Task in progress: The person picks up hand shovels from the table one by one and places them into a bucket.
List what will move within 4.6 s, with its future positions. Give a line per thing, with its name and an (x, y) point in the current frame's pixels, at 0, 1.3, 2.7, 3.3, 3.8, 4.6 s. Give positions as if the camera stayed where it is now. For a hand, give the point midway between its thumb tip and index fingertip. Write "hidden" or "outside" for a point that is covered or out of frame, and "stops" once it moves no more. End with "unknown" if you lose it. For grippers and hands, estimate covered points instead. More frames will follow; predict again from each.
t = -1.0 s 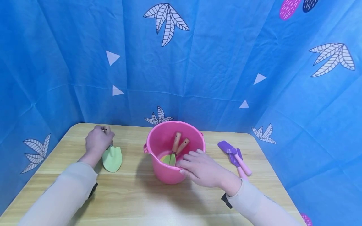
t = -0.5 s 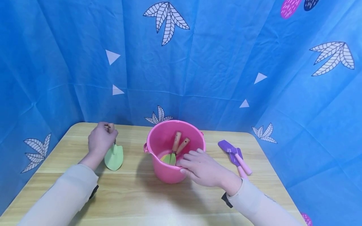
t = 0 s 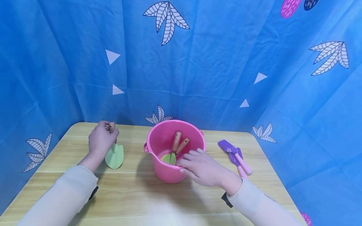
light green trowel with wooden handle: (114, 146) (116, 142) (131, 126) (136, 119) (139, 116) (149, 113)
left hand: (109, 127) (112, 125) (127, 108) (131, 102) (135, 99) (144, 94)

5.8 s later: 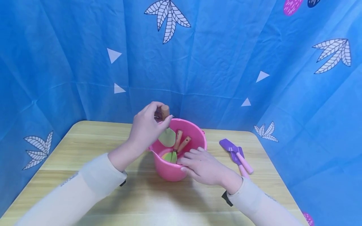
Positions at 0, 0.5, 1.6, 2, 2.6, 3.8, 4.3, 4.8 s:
light green trowel with wooden handle: (166, 129) (170, 138) (170, 150) (170, 152) (170, 152) (170, 152) hidden hidden
left hand: (166, 114) (170, 125) (172, 140) stops

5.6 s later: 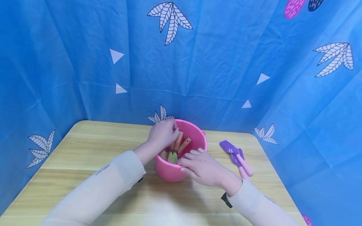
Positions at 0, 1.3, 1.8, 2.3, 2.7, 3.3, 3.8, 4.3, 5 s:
left hand: (174, 132) (167, 159) (166, 164) stops
right hand: (176, 170) (176, 170) (176, 170) (176, 170) (177, 170) (179, 170) (183, 166) (194, 159) (207, 151)

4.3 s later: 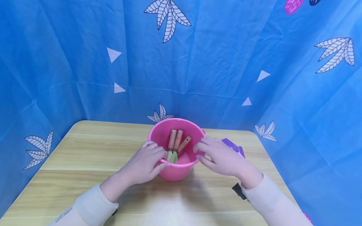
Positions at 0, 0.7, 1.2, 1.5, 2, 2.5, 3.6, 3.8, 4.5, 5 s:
right hand: (193, 157) (207, 149) (215, 149) (219, 147) (228, 149) (232, 151) (240, 153) (240, 154) stops

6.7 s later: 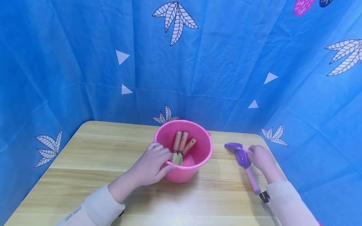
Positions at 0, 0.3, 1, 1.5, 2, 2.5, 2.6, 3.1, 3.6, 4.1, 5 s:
purple shovel with pink handle: (244, 149) (243, 147) (240, 146) (241, 145) (240, 143) (240, 140) (240, 139) (240, 134) (239, 130) (236, 126) (218, 135)
right hand: (246, 153) (242, 150) (239, 147) (240, 145) (241, 144) (242, 139) (243, 138) (244, 135) (242, 132) (243, 127) (223, 136)

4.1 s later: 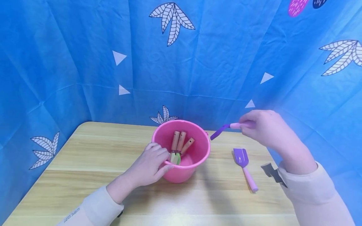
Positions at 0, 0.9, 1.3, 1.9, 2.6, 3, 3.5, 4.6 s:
purple shovel with pink handle: (232, 126) (215, 135) (208, 140) (200, 148) (197, 154) (196, 156) (193, 158) (189, 154)
right hand: (240, 127) (220, 136) (211, 142) (199, 149) (196, 155) (194, 157) (193, 156) (187, 144)

